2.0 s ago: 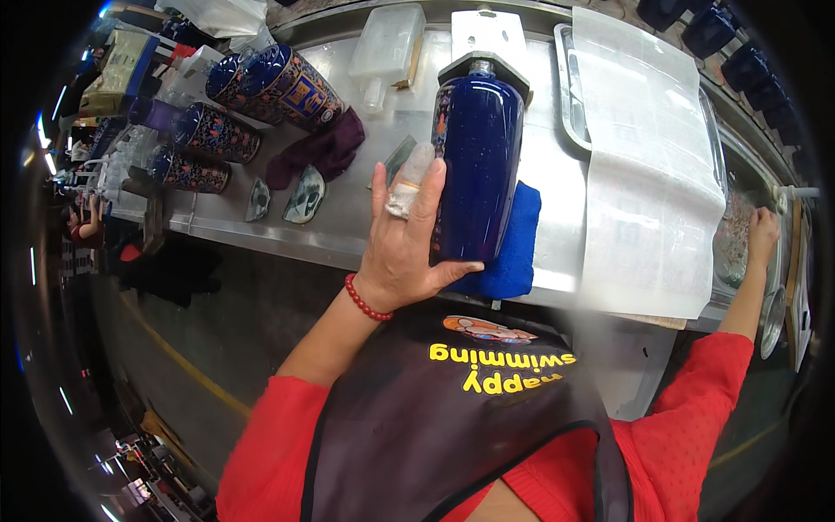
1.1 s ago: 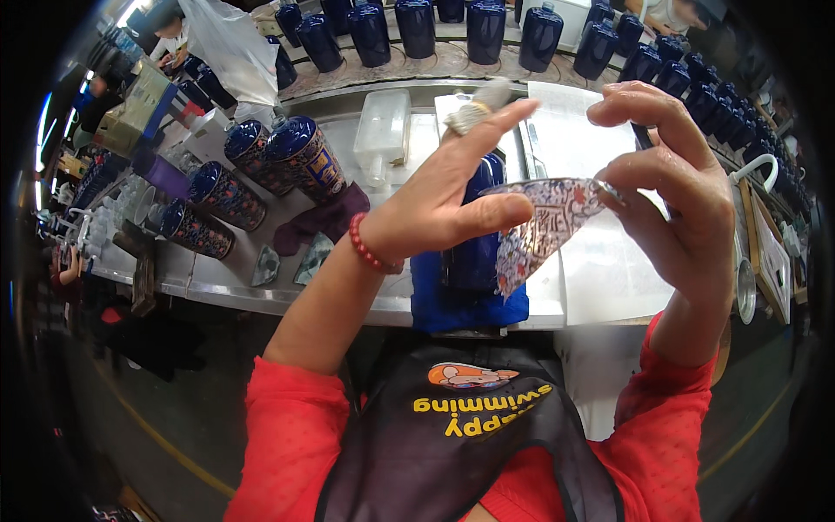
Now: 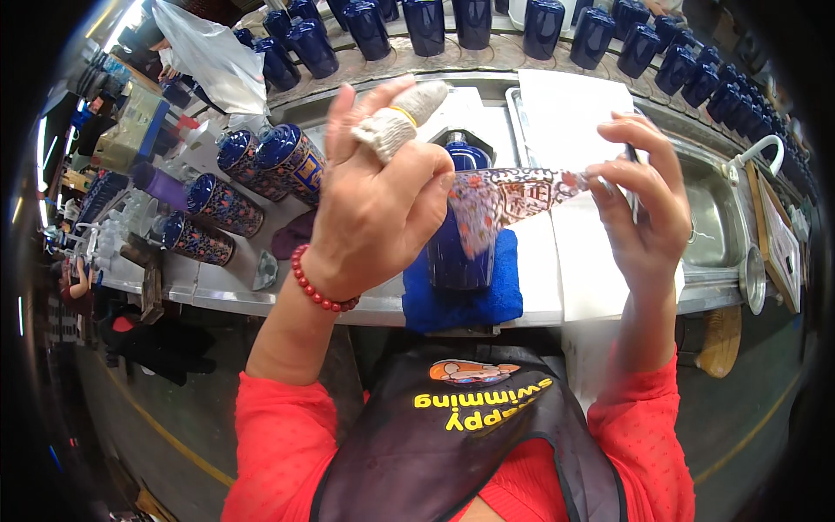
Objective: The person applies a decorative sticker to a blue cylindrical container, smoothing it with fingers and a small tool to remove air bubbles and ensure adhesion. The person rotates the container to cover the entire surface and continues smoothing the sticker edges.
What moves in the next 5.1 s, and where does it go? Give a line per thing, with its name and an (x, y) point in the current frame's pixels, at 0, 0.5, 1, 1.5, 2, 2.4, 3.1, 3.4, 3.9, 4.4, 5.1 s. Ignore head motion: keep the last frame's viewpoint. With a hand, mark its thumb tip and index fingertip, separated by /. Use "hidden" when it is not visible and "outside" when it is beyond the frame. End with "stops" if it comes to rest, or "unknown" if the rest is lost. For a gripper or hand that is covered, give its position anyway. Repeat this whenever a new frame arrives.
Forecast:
floral patterned decal sticker: (506, 202) (463, 286) (475, 299) (478, 307) (475, 308) (478, 301) (456, 254) (456, 244) (349, 209) (258, 255) (318, 251)
small black scraper: (634, 183) (577, 279) (577, 271) (579, 257) (576, 257) (564, 217) (514, 225) (493, 228) (461, 234) (405, 326) (391, 253)
left hand: (438, 177)/(436, 171) (421, 326)/(402, 310) (423, 292)/(431, 289) (431, 298)/(437, 293) (410, 258)/(424, 231) (487, 302)/(511, 268) (468, 231)/(456, 206) (451, 211)/(445, 189) (282, 170)/(315, 142) (241, 200)/(248, 177) (249, 207)/(282, 172)
right hand: (590, 183)/(593, 166) (538, 293)/(538, 286) (546, 287)/(546, 278) (560, 292)/(560, 284) (541, 306)/(541, 303) (540, 276)/(536, 271) (546, 205)/(517, 189) (472, 260)/(469, 235) (429, 277)/(411, 262) (384, 354)/(347, 354) (346, 276)/(354, 247)

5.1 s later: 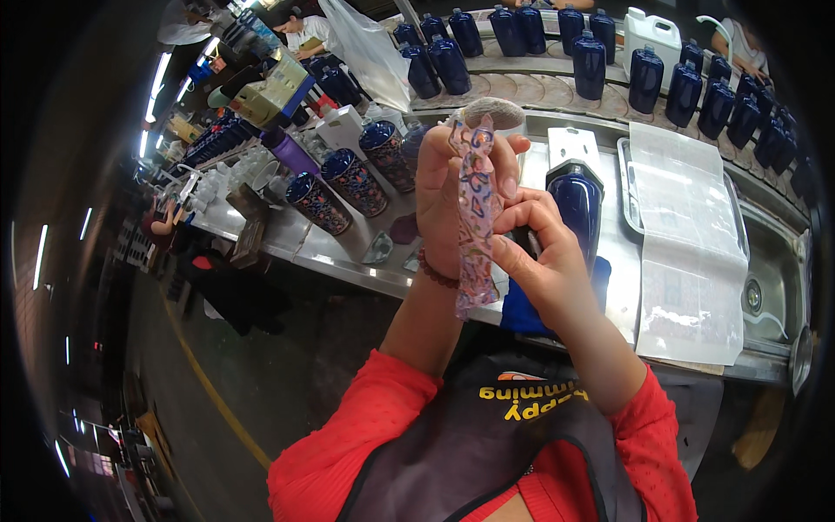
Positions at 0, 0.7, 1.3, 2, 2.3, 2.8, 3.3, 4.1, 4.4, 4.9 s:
floral patterned decal sticker: (476, 219) (513, 225) (513, 248) (525, 257) (539, 255) (582, 218) (598, 237) (595, 241) (572, 261) (580, 250)
small black scraper: (524, 243) (547, 252) (596, 226) (619, 240) (630, 235) (629, 240) (628, 244) (621, 236) (641, 246) hidden
left hand: (449, 161)/(473, 148) (463, 186)/(469, 165) (452, 201)/(472, 190) (489, 237)/(489, 208) (505, 237)/(500, 214) (542, 223)/(539, 206) (586, 231)/(578, 219) (583, 235)/(578, 228) (582, 229)/(580, 226) (576, 214)/(574, 220)
right hand: (484, 251)/(495, 231) (507, 256)/(515, 245) (571, 268)/(586, 262) (593, 277)/(607, 269) (606, 270)/(623, 269) (603, 255)/(609, 248) (606, 271)/(611, 262) (593, 260)/(604, 255) (610, 254)/(615, 244) (610, 277)/(614, 264)

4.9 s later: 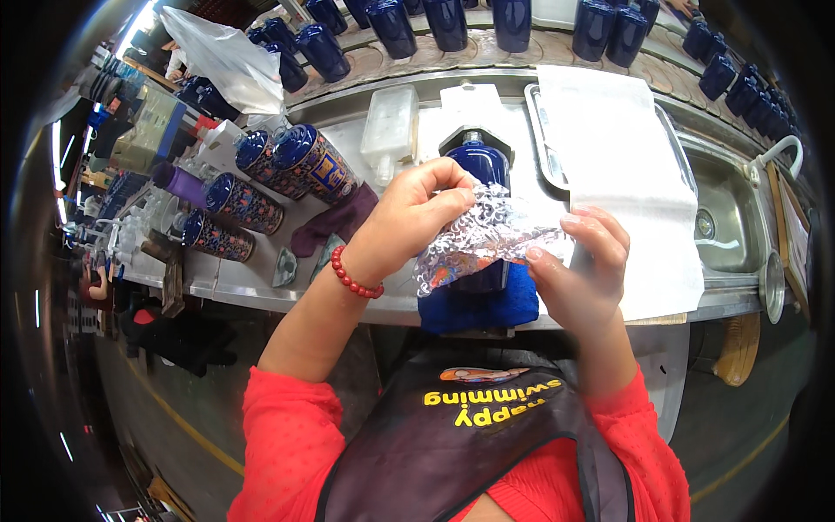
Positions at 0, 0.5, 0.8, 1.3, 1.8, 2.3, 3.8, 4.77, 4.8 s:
floral patterned decal sticker: (485, 238) (474, 228) (479, 196) (526, 198) (594, 278) (608, 262) (720, 217) (521, 261) (519, 264)
dark blue bottle: (480, 211) (480, 211) (480, 211) (480, 211) (480, 211) (480, 211) (479, 222) (465, 225) (465, 225)
small black scraper: hidden hidden hidden (619, 211) (646, 223) (690, 246) hidden (635, 156) (639, 159)
left hand: (473, 195)/(473, 201) (426, 158)/(433, 158) (417, 135)/(441, 133) (456, 157)/(473, 150) (573, 253)/(589, 194) (622, 230)/(615, 220) (480, 301)/(437, 235) (494, 266)/(505, 166) (506, 254)/(531, 172)
right hand: (529, 259)/(528, 250) (541, 285)/(540, 276) (535, 274)/(572, 233) (558, 228)/(570, 225) (602, 237)/(607, 227) (664, 275)/(653, 190) (738, 191)/(743, 193) (601, 222)/(615, 203) (603, 231)/(619, 209)

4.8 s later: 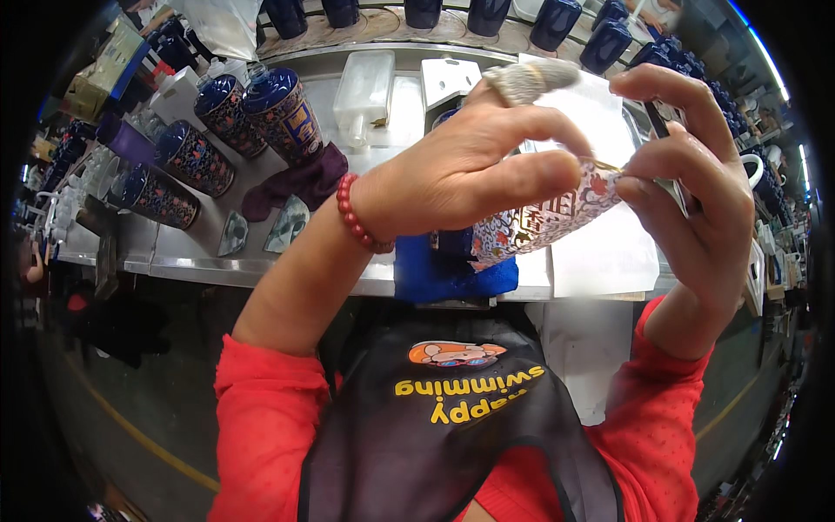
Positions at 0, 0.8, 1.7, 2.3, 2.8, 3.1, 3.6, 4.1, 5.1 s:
floral patterned decal sticker: (545, 219) (476, 193) (473, 182) (469, 180) (469, 183) (468, 183) (469, 178) (472, 178) (470, 185)
dark blue bottle: (459, 189) (459, 189) (460, 174) (451, 171) (448, 172) (449, 173) (445, 169) (447, 169) (455, 177)
left hand: (550, 204)/(554, 137) (454, 127)/(441, 135) (479, 237)/(468, 177) (489, 270)/(457, 179) (490, 278)/(452, 181) (488, 288)/(460, 192) (481, 233)/(456, 161) (481, 189)/(456, 123) (473, 274)/(442, 183)
right hand: (628, 195)/(644, 177) (523, 140)/(530, 145) (489, 228)/(501, 179) (485, 195)/(495, 140) (490, 192)/(501, 136) (483, 193)/(495, 136) (483, 188)/(499, 132) (485, 190)/(502, 131) (489, 231)/(503, 166)

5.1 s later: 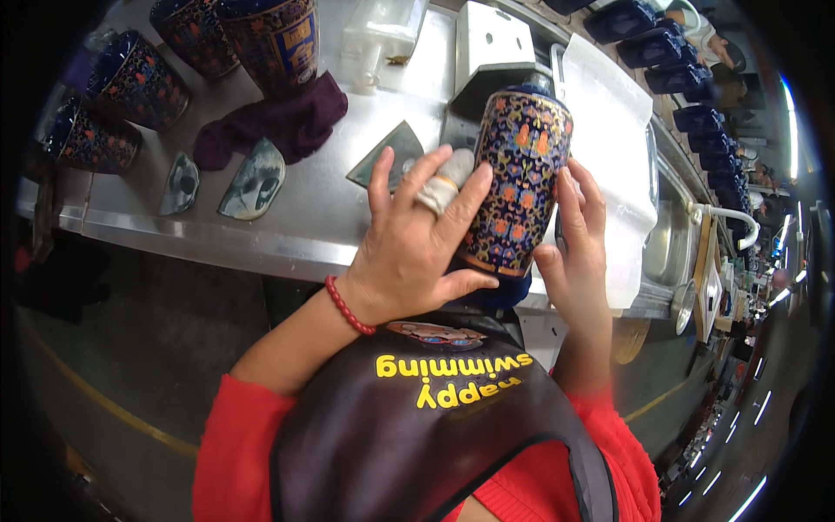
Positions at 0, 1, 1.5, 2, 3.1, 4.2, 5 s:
left hand: (490, 284)/(486, 173) (497, 251)/(482, 156) (499, 251)/(482, 153) unknown
right hand: (528, 248)/(556, 171) (510, 261)/(548, 178) (508, 261)/(550, 176) (505, 263)/(547, 176) (503, 264)/(546, 176) (535, 207)/(561, 136) (528, 202)/(555, 123)

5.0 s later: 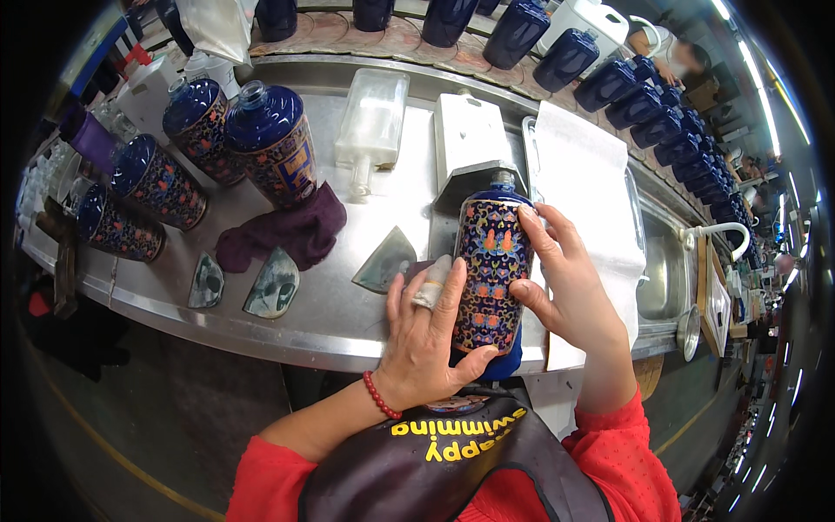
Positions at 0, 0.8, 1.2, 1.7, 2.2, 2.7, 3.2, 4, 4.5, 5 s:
left hand: (493, 353)/(455, 261) (498, 263)/(493, 198) (497, 267)/(492, 201) (502, 261)/(498, 198) (499, 262)/(496, 202) (502, 266)/(493, 201) (505, 265)/(497, 200) (507, 269)/(489, 196) (532, 289)/(496, 191) (500, 331)/(441, 235)
right hand: (507, 287)/(522, 211) (506, 292)/(519, 216) (506, 292)/(519, 215) (509, 285)/(525, 208) (508, 286)/(520, 210) (511, 287)/(515, 212) (510, 288)/(516, 212) (509, 287)/(520, 210) (510, 285)/(530, 201) (543, 212)/(546, 194)

